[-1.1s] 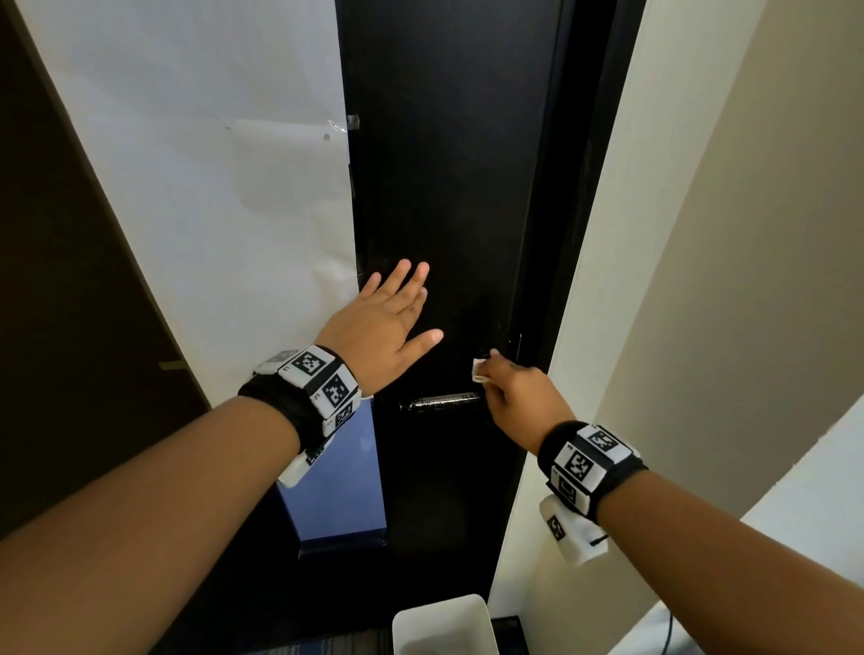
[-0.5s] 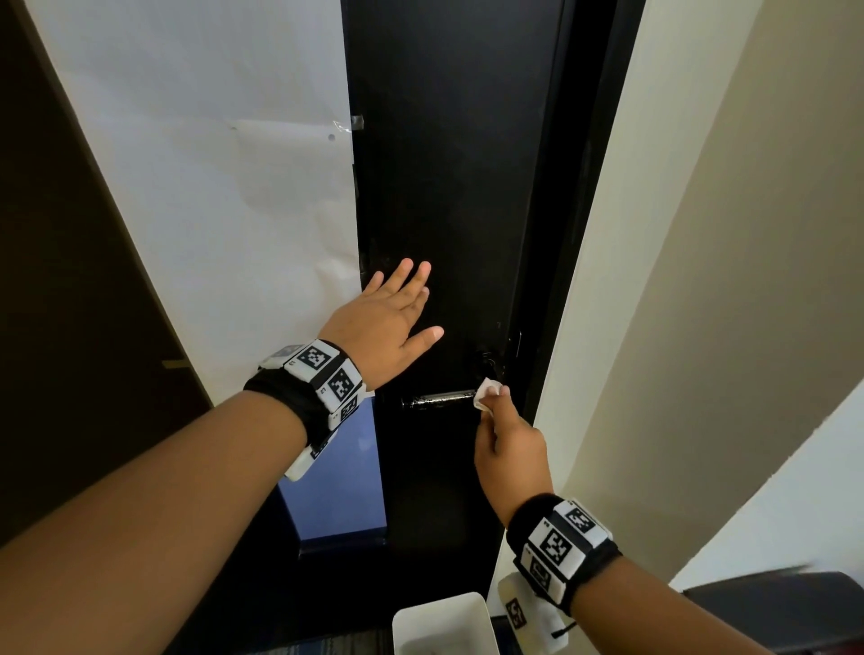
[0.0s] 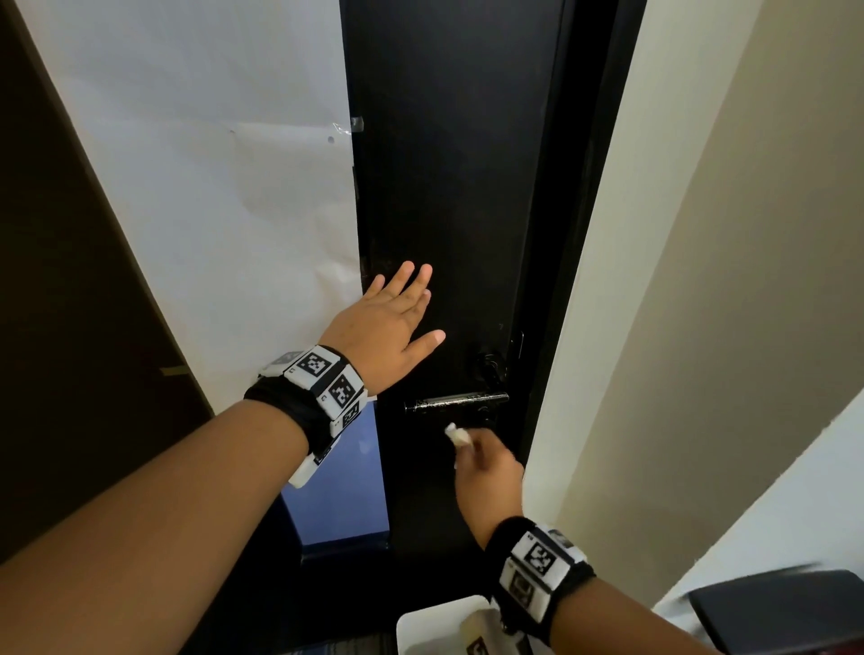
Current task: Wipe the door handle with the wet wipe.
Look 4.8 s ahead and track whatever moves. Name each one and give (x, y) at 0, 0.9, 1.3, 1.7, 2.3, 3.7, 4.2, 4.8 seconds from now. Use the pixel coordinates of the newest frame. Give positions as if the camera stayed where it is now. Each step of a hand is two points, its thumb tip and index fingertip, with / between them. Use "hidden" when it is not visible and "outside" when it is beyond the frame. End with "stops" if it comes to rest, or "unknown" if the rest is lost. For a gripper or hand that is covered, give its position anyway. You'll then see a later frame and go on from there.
white wet wipe: (458, 435) (494, 410) (435, 421) (406, 424) hidden (492, 409) (419, 418) (388, 391)
left hand: (441, 331)/(428, 286) (441, 331)/(428, 288) (440, 332)/(428, 287) (439, 331)/(428, 287) (440, 327)/(429, 289) (441, 330)/(429, 289) (429, 337)/(425, 307) (372, 361)/(369, 334)
right hand: (467, 443)/(456, 439) (496, 409)/(499, 395) (445, 424)/(435, 414) (420, 430)/(410, 417) (430, 392)/(412, 389) (498, 418)/(494, 397) (431, 425)/(429, 411) (397, 406)/(385, 387)

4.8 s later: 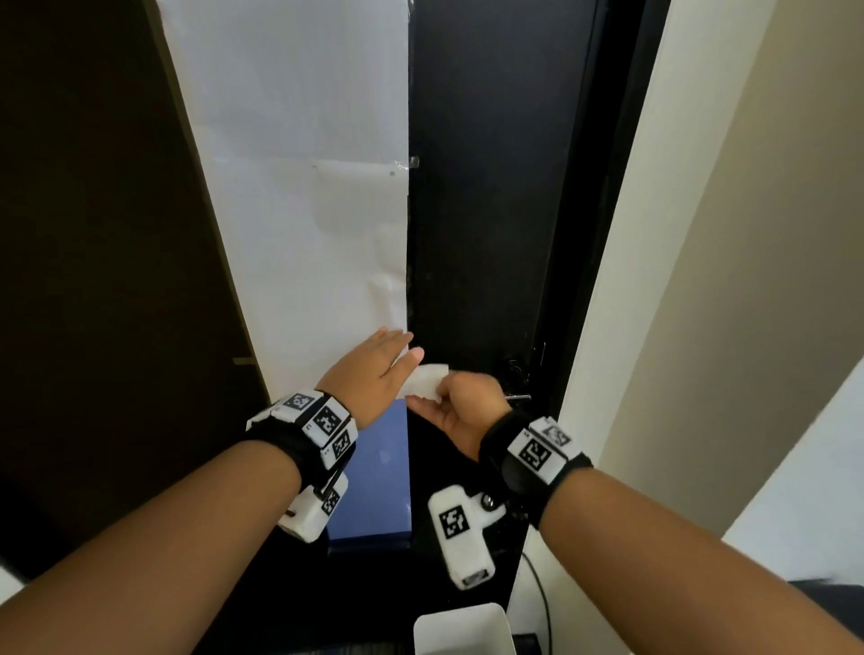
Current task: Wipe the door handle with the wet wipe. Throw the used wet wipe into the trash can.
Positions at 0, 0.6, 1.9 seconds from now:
white wet wipe: (425, 381) (471, 336) (475, 612)
left hand: (415, 352)/(411, 332) (426, 321)/(426, 313) (423, 585)/(414, 566)
right hand: (433, 393)/(423, 378) (486, 311)/(478, 311) (489, 601)/(477, 603)

